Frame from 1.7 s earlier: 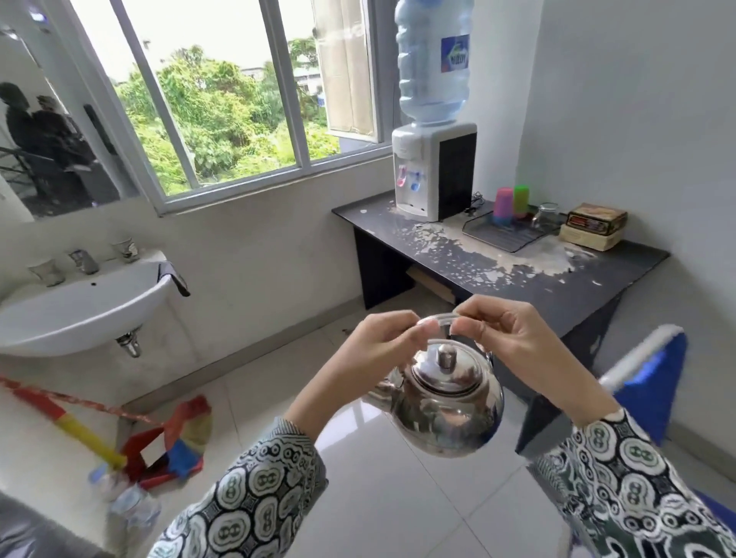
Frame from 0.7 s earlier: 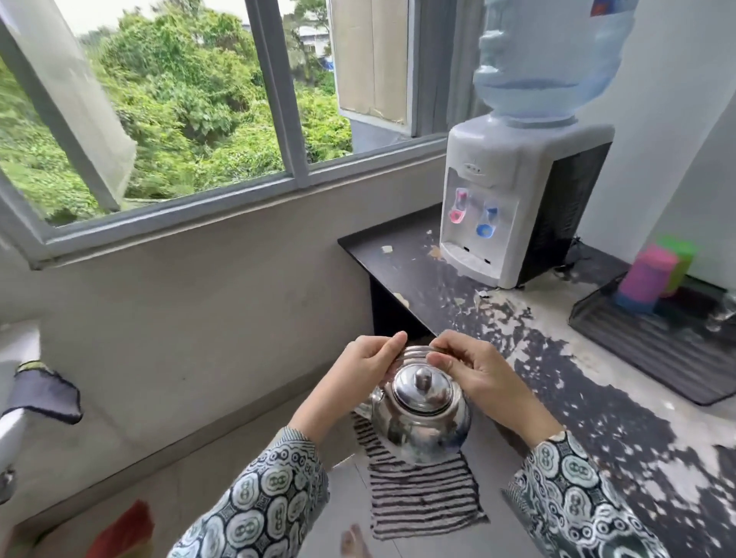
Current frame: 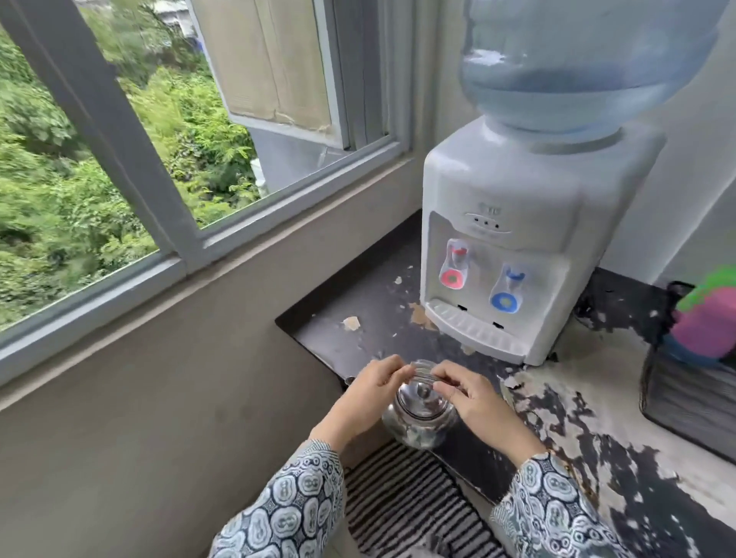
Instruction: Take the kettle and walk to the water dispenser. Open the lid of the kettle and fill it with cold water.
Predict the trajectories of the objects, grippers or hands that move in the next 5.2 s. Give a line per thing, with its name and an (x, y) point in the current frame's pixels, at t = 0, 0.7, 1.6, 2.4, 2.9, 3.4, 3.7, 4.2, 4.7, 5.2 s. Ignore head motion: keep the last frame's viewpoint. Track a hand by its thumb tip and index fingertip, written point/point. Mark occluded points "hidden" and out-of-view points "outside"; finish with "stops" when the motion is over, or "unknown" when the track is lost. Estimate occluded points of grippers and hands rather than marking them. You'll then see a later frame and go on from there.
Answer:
shiny steel kettle: (420, 410) (425, 350) (423, 355) (425, 356) (429, 355) (429, 353) (425, 350) (472, 325) (485, 318) (486, 321)
round steel kettle lid with knob: (422, 396) (428, 326) (427, 337) (429, 335) (491, 341) (489, 379) stops
left hand: (413, 365)/(403, 386) (417, 343)/(413, 349) (441, 368)/(431, 321) (442, 364)/(429, 324) (442, 362)/(427, 320) (430, 393)/(433, 327) (413, 392)/(415, 331) (462, 360)/(457, 302) (483, 346)/(463, 308) (483, 346)/(463, 308)
right hand: (430, 383)/(425, 384) (428, 358)/(426, 354) (417, 340)/(433, 335) (421, 331)/(427, 343) (491, 347)/(504, 350) (488, 376)/(498, 368) (457, 359)/(462, 355) (516, 334)/(510, 331) (507, 307)/(526, 298) (517, 297)/(506, 310)

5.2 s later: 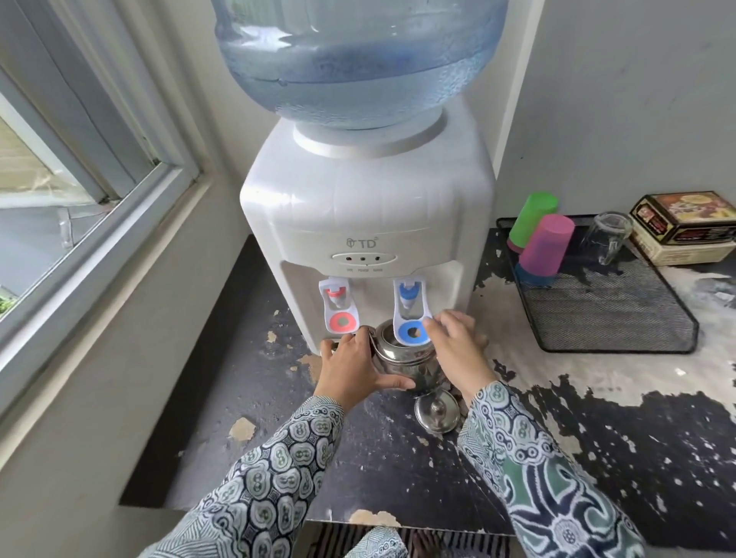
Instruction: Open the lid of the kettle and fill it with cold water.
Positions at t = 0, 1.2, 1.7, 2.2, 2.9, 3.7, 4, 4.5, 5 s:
right hand: (424, 316)/(420, 335) (429, 343)/(428, 326) (429, 344)/(429, 325) (430, 344)/(429, 326) (429, 344)/(428, 326) (427, 340)/(429, 330) (433, 300)/(432, 325) (425, 310)/(431, 330) (422, 329)/(422, 322)

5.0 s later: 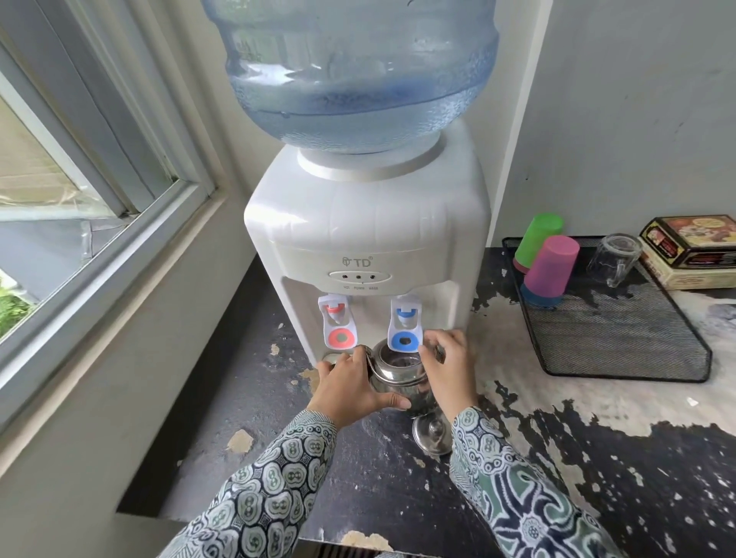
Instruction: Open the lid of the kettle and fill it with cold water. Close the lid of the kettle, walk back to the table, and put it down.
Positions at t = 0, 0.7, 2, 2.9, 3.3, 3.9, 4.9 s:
shiny steel kettle: (401, 377) (397, 393) (363, 440) (351, 440) (355, 440) (356, 443) (358, 458)
round steel kettle lid with knob: (434, 434) (434, 434) (431, 407) (362, 423) (361, 426) (363, 426) (363, 442)
left hand: (412, 404)/(367, 366) (401, 436)/(366, 365) (351, 480)/(336, 403) (348, 480)/(352, 400) (346, 483)/(351, 402) (340, 444)/(353, 406) (369, 396)/(335, 435)
right hand: (420, 347)/(420, 341) (419, 385)/(431, 373) (428, 411)/(437, 409) (358, 431)/(363, 411) (348, 432)/(354, 412) (375, 392)/(358, 414) (389, 398)/(388, 435)

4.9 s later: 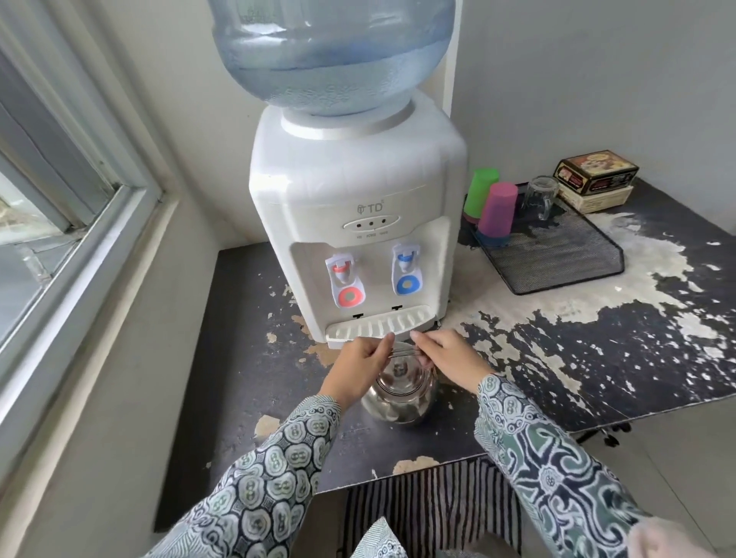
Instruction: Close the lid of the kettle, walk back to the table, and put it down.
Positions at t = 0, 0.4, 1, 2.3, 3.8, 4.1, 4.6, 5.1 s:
shiny steel kettle: (399, 385) (521, 435) outside hidden hidden hidden hidden outside
round steel kettle lid with knob: (399, 372) (535, 421) outside hidden hidden hidden hidden hidden
left hand: (394, 333)/(376, 369) (526, 368)/(497, 409) outside unknown
right hand: (411, 331)/(418, 360) (547, 369)/(558, 414) outside unknown

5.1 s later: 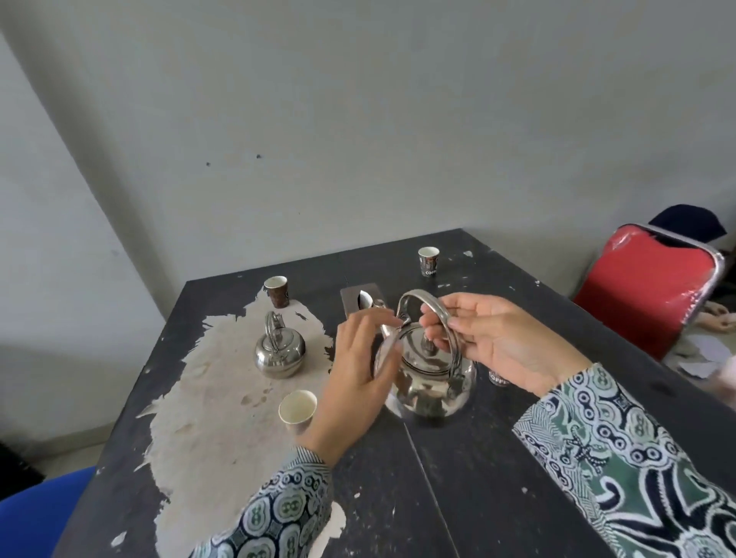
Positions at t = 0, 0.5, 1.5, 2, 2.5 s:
shiny steel kettle: (427, 373) (480, 277) (469, 313) (460, 310) (458, 301)
round steel kettle lid with knob: (429, 350) (501, 251) (481, 282) (476, 265) (476, 265)
left hand: (402, 341)/(404, 325) (504, 290)/(483, 257) (471, 331)/(466, 305) (461, 328)/(455, 306) (461, 315)/(456, 294)
right hand: (442, 324)/(419, 313) (486, 234)/(472, 226) (476, 295)/(463, 293) (474, 315)/(459, 296) (475, 311)/(461, 287)

